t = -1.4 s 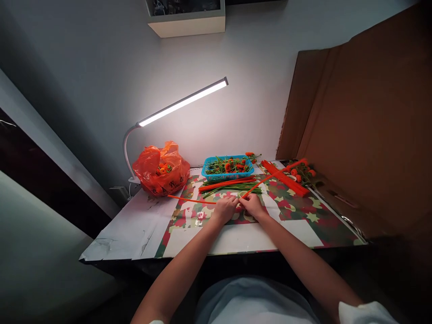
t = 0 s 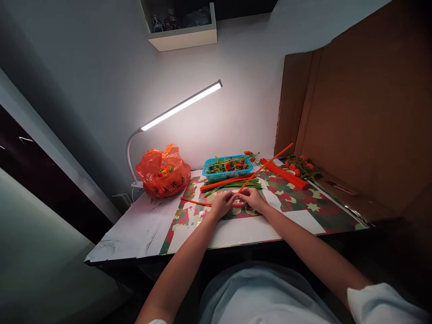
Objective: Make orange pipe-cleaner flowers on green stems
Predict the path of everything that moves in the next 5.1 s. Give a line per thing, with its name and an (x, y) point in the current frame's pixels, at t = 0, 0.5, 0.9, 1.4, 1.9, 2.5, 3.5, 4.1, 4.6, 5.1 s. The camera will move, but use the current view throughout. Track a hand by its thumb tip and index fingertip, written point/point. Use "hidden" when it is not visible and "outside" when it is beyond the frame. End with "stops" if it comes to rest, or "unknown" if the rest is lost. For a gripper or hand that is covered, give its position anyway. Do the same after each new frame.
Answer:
long orange pipe cleaner: (239, 191) (238, 191) (238, 193) (239, 194) (240, 195) (239, 191) (262, 177) (265, 174) (270, 183) (265, 196)
left hand: (236, 195)/(236, 199) (234, 194)/(234, 197) (235, 196)/(235, 198) (236, 197)/(236, 201) (238, 198)/(236, 202) (236, 195)/(236, 199) (226, 190)/(226, 196) (219, 187)/(220, 191) (218, 185)/(220, 188) (222, 190)/(226, 189)
right hand: (235, 194)/(238, 196) (237, 193)/(238, 195) (238, 194)/(239, 196) (240, 196)/(241, 197) (240, 197)/(240, 197) (236, 193)/(240, 195) (263, 173)/(266, 176) (266, 171)/(269, 174) (269, 173)/(276, 171) (243, 191)/(246, 198)

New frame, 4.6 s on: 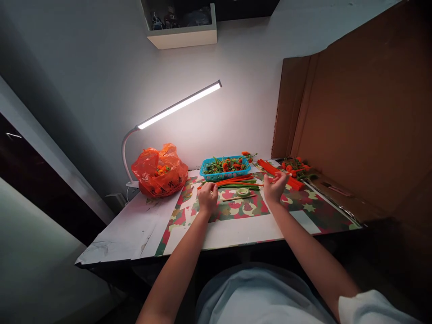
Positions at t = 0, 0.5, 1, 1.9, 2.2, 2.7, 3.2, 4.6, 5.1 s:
long orange pipe cleaner: (267, 184) (262, 197) (263, 197) (263, 194) (264, 195) (265, 196) (269, 192) (265, 192) (262, 182)
thin wooden stick: (238, 198) (238, 198) (238, 198) (229, 182) (230, 181) (227, 180) (241, 198) (234, 187) (232, 194)
left hand: (215, 185)/(217, 189) (219, 190)/(224, 189) (225, 194)/(225, 199) (227, 194)/(226, 192) (225, 196)/(224, 194) (224, 189)/(221, 192) (231, 201)/(227, 202) (225, 189)/(219, 196) (230, 193)/(224, 201)
right hand: (266, 174)/(273, 172) (240, 192)/(244, 199) (241, 190)/(243, 197) (233, 201)/(235, 199) (237, 193)/(238, 198) (236, 195)/(238, 200) (238, 191)/(241, 195) (230, 196)/(235, 202) (231, 193)/(234, 195)

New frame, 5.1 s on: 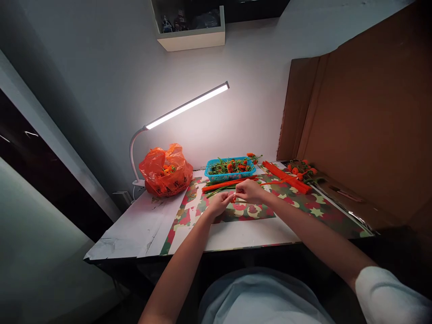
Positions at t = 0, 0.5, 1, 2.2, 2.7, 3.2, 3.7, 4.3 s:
long orange pipe cleaner: (269, 184) (269, 188) (271, 196) (272, 196) (275, 197) (273, 195) (275, 191) (273, 187)
thin wooden stick: (240, 195) (241, 189) (241, 188) (243, 201) (242, 205) (242, 206) (242, 204) (243, 195)
left hand: (235, 194)/(229, 202) (230, 189)/(226, 196) (229, 186)/(225, 196) (235, 203)/(230, 206) (232, 206)/(232, 206) (235, 207)/(234, 209) (237, 206)/(232, 208) (237, 198)/(231, 201)
right hand: (236, 194)/(240, 197) (234, 193)/(237, 197) (232, 195)/(232, 199) (238, 202)/(238, 204) (239, 201)/(238, 204) (237, 203)/(241, 206) (240, 200)/(239, 203) (239, 194)/(239, 197)

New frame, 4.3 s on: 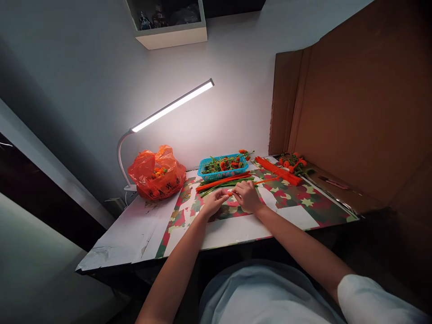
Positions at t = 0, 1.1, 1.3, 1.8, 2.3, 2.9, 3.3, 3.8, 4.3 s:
thin wooden stick: (236, 192) (234, 183) (237, 185) (237, 201) (236, 193) (235, 185) (241, 199) (237, 199) (235, 193)
left hand: (230, 195)/(225, 199) (225, 187)/(223, 194) (225, 189)/(220, 195) (230, 199)/(225, 205) (228, 195)/(226, 199) (223, 187)/(226, 194) (229, 198)/(228, 206) stops
right hand: (232, 191)/(232, 194) (230, 190)/(229, 193) (230, 191)/(229, 195) (232, 198)/(235, 200) (233, 192)/(233, 196) (231, 190)/(229, 192) (234, 200)/(237, 203) (233, 193)/(235, 198) (234, 190)/(235, 196)

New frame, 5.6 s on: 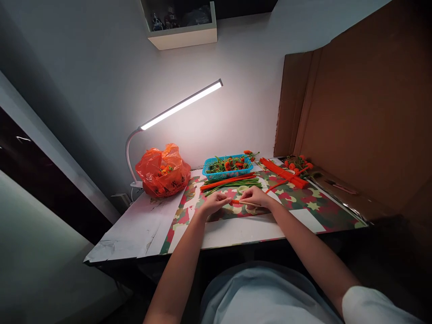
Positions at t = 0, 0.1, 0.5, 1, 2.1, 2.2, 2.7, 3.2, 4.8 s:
thin wooden stick: (243, 203) (242, 205) (241, 194) (239, 187) (242, 203) (242, 203) (242, 202) (241, 203) (236, 191)
left hand: (233, 200)/(231, 207) (233, 201)/(231, 207) (232, 194)/(231, 201) (228, 188)/(228, 196) (231, 200)/(229, 207) (232, 200)/(229, 207) (232, 199)/(229, 207) (232, 201)/(230, 208) (229, 188)/(222, 199)
right hand: (238, 202)/(239, 204) (239, 202)/(240, 204) (240, 191)/(241, 195) (238, 189)/(239, 194) (237, 202)/(238, 203) (237, 202)/(239, 202) (238, 201)/(240, 202) (239, 202)/(242, 204) (235, 191)/(234, 194)

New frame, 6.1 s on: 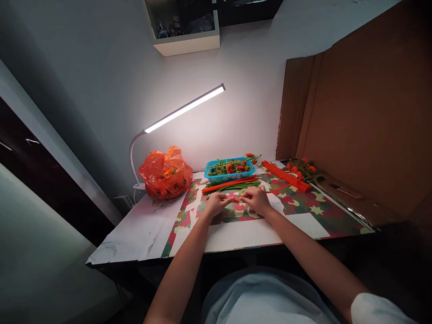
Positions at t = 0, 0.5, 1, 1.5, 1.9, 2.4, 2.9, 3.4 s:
long orange pipe cleaner: (269, 193) (268, 193) (267, 193) (269, 194) (269, 192) (269, 189) (268, 200) (276, 206)
left hand: (235, 198)/(223, 205) (231, 193)/(222, 202) (229, 191)/(220, 201) (230, 191)/(221, 201) (237, 203)/(222, 206) (234, 195)/(223, 204) (230, 192)/(219, 202) (230, 192)/(221, 201)
right hand: (239, 195)/(243, 200) (238, 195)/(239, 200) (237, 196)/(233, 196) (237, 198)/(236, 200) (239, 203)/(243, 206) (240, 195)/(243, 201) (238, 199)/(233, 198) (237, 198)/(238, 201)

